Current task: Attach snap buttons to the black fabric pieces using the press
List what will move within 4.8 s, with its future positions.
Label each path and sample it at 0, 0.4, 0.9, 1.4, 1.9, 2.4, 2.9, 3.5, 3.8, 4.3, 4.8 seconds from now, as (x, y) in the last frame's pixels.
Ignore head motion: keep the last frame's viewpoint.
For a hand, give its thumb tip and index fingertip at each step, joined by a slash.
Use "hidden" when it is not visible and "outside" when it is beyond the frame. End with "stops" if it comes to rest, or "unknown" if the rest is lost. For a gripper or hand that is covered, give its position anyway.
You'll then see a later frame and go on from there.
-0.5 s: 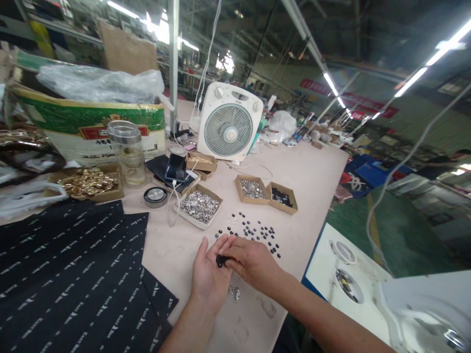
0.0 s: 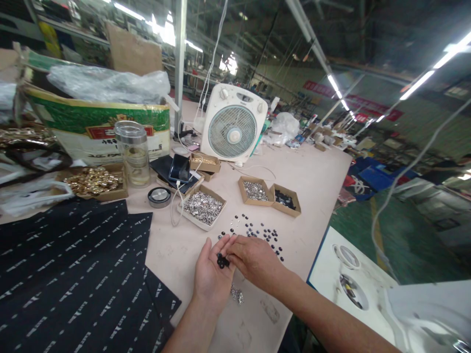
right hand: (231, 256)/(226, 257) (235, 252)/(233, 255) (243, 219)/(244, 224) (241, 219)/(242, 221) (242, 218)/(242, 224) (223, 265)/(220, 265) (233, 239)/(230, 241) (241, 226)/(240, 228) (242, 227)/(240, 231) (243, 229)/(240, 234) (243, 221)/(241, 226)

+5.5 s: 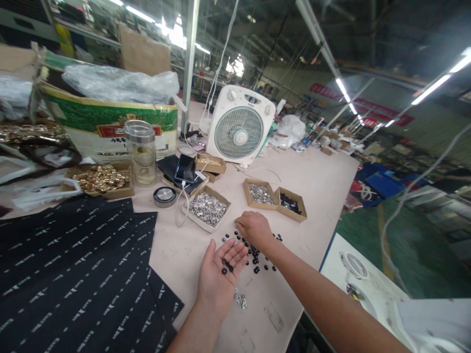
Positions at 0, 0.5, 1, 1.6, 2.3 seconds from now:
right hand: (238, 222)/(242, 229) (240, 224)/(237, 227) (245, 221)/(242, 221) (227, 268)/(225, 268) (238, 227)/(242, 233)

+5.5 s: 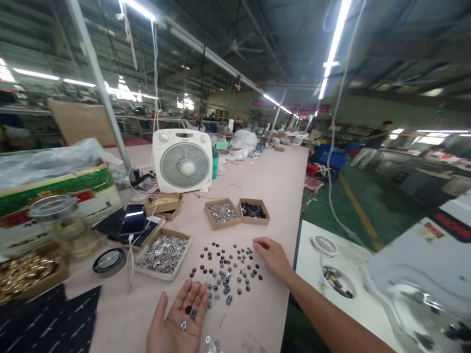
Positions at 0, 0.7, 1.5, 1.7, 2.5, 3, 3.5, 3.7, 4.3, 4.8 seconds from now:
right hand: (255, 242)/(251, 242) (225, 218)/(224, 219) (225, 240)/(225, 242) (228, 239)/(228, 241) (232, 239)/(232, 242) (228, 247)/(230, 249) (226, 239)/(225, 240) (226, 237)/(226, 239) (228, 232)/(228, 236) (224, 234)/(225, 238)

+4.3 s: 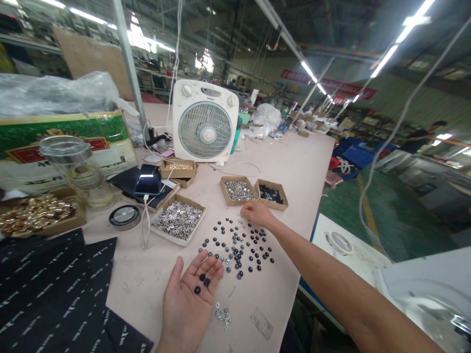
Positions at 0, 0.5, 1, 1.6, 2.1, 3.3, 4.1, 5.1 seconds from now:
pinch of silver snap parts: (241, 214) (238, 215) (238, 213) (236, 221) (228, 211) hidden hidden hidden
right hand: (244, 212)/(243, 215) (240, 212)/(241, 217) (240, 212)/(241, 216) (240, 218)/(240, 221) (231, 209)/(230, 210) (243, 229)/(243, 233) (210, 284)/(205, 280) (214, 282)/(205, 281)

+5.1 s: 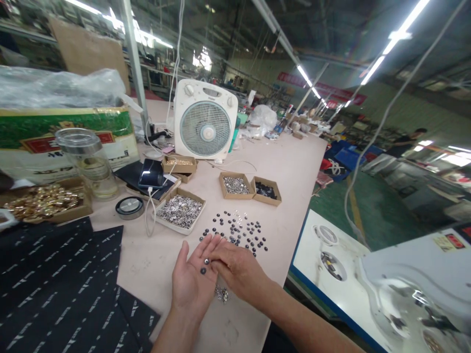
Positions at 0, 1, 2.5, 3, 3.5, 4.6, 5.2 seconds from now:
right hand: (215, 263)/(207, 263) (247, 214)/(246, 214) (240, 212)/(242, 215) (237, 214)/(237, 216) (212, 263)/(212, 264) (242, 217)/(243, 221) (240, 215)/(240, 219)

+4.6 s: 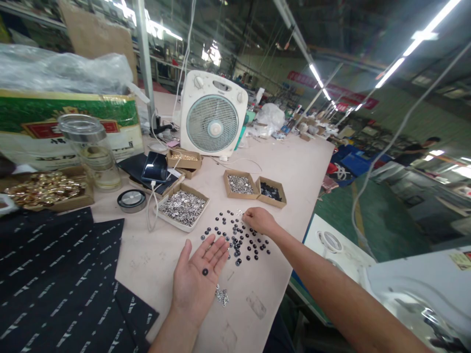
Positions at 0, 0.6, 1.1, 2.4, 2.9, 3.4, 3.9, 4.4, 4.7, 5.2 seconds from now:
right hand: (245, 217)/(246, 221) (245, 215)/(244, 219) (210, 276)/(210, 278) (244, 220)/(245, 225) (266, 192)/(265, 193) (263, 195)/(263, 196) (265, 192)/(264, 197) (227, 245)/(225, 251) (211, 265)/(200, 264) (236, 240)/(233, 242)

